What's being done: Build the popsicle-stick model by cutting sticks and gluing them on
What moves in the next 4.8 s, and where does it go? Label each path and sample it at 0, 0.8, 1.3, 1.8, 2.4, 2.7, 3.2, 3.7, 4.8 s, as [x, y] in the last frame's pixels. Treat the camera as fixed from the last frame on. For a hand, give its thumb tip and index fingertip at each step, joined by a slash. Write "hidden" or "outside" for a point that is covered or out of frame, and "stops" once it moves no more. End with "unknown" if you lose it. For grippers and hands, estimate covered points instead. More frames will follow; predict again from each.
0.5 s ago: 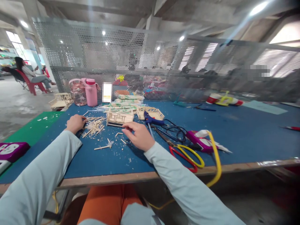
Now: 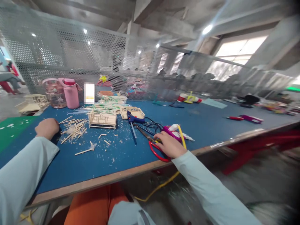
long thin wooden stick: [65, 116] [61, 106] [75, 102] [79, 105] [86, 111] [88, 114] [83, 126] [59, 119] [53, 130]
blue hot glue gun: [135, 119] [133, 118] [139, 110] [136, 110] stops
blue-handled cutting pliers: [134, 129] [134, 129] [134, 129] [134, 129] [132, 127] [127, 127] [131, 118] [124, 133] [127, 131]
scissors with red and yellow handles: [155, 143] [164, 147] stops
right hand: [157, 143]/[154, 139] [139, 125]/[138, 123] [144, 113]/[142, 111] [142, 113]/[140, 107] [129, 133]/[135, 136] [134, 129]/[134, 132] [145, 122]/[148, 130] [136, 135]/[140, 145] [137, 136]/[138, 143]

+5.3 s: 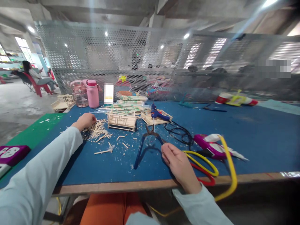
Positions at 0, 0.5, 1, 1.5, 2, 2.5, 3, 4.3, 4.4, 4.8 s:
blue-handled cutting pliers: [150, 137] [150, 138] [152, 139] [150, 140] [144, 155] stops
short wooden stick piece: hidden hidden [95, 119] [130, 132] [126, 114] [128, 118] [130, 118] stops
left hand: [95, 123]/[95, 123] [98, 122]/[97, 123] [99, 125]/[94, 127] [135, 137]/[131, 139] [118, 113]/[119, 108] [123, 116]/[127, 115] [127, 118]/[130, 115] unknown
right hand: [161, 144]/[162, 153] [162, 145]/[163, 154] [163, 145]/[162, 154] [151, 133]/[152, 134] [134, 118]/[132, 121] [128, 124]/[127, 126] [129, 125]/[128, 125] [131, 123]/[128, 124] stops

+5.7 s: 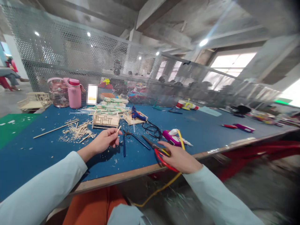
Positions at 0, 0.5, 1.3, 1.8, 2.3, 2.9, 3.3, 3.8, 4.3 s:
scissors with red and yellow handles: [159, 151] [134, 139] [130, 140] stops
short wooden stick piece: [119, 129] [120, 128] [120, 128] [122, 130] [127, 138] [122, 130] [121, 130] [121, 130] [123, 132]
left hand: [122, 132]/[120, 135] [119, 128]/[122, 132] [120, 129]/[122, 134] [121, 131]/[125, 136] [124, 138]/[128, 141] [120, 131]/[123, 134] [119, 132]/[121, 132] stops
right hand: [164, 154]/[158, 142] [127, 145]/[128, 138] [127, 146]/[120, 138] [126, 145]/[119, 137] [125, 144]/[122, 144] [123, 150]/[120, 139] [122, 148]/[119, 138] [123, 151]/[117, 137] [126, 149]/[118, 136]

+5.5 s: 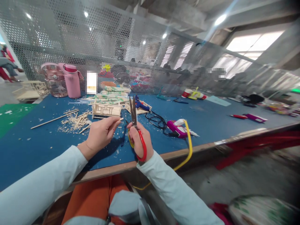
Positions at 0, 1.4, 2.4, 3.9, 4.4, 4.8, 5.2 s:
wooden stick model with lattice railing: [106, 111] [114, 112] [118, 104] [116, 112] [114, 114] [113, 110] [113, 110]
scissors with red and yellow handles: [136, 130] [169, 134] stops
left hand: [119, 123]/[120, 120] [113, 106]/[113, 109] [107, 101]/[106, 103] [101, 112]/[98, 109] [99, 115]/[98, 113] [94, 117]/[93, 115] [105, 123]/[103, 125]
right hand: [129, 127]/[127, 129] [122, 113]/[120, 109] [125, 106]/[123, 109] [116, 99]/[119, 104] [118, 103]/[116, 106] [113, 119]/[110, 119] [105, 121]/[104, 123]

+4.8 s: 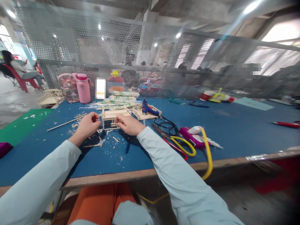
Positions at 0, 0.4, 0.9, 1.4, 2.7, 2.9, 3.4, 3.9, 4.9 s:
blue-handled cutting pliers: [128, 146] [128, 146] [128, 146] [128, 146] [128, 146] [128, 146] [135, 134] [154, 125] [153, 134]
left hand: [100, 121]/[100, 119] [110, 127]/[109, 129] [110, 125]/[109, 125] [109, 124]/[108, 126] [109, 126]/[108, 130] [110, 126]/[109, 131] [110, 126]/[109, 131] [110, 126]/[110, 131] [136, 155]/[130, 158]
right hand: [118, 123]/[115, 124] [111, 125]/[110, 128] [118, 117]/[116, 110] [117, 118]/[115, 113] [128, 111]/[127, 110] [151, 125]/[154, 128] [144, 139]/[148, 140] [161, 134]/[163, 136] [148, 154]/[138, 125]

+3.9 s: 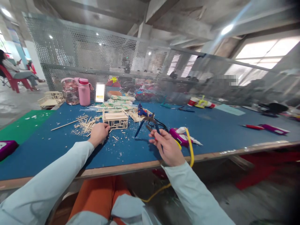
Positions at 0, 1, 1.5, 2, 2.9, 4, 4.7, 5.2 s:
blue-handled cutting pliers: [149, 122] [149, 129] [132, 132] [128, 135] [130, 135] [133, 138] stops
scissors with red and yellow handles: [178, 144] [178, 144] [178, 144] [178, 144] [178, 144] [162, 142] [170, 135] [134, 137]
short wooden stick piece: hidden [131, 142] [124, 131] [124, 133] [123, 131] [122, 131] [121, 126] [121, 126]
left hand: [110, 127]/[109, 131] [134, 149]/[129, 152] [129, 133]/[124, 138] [127, 133]/[122, 142] [126, 130]/[120, 138] [126, 133]/[126, 133] [124, 129]/[124, 129] [123, 128]/[123, 129]
right hand: [154, 132]/[156, 134] [144, 149]/[135, 126] [144, 145]/[132, 131] [135, 145]/[128, 135] [135, 144]/[129, 137] [161, 139]/[159, 133] [164, 137]/[162, 129] [129, 139]/[129, 139]

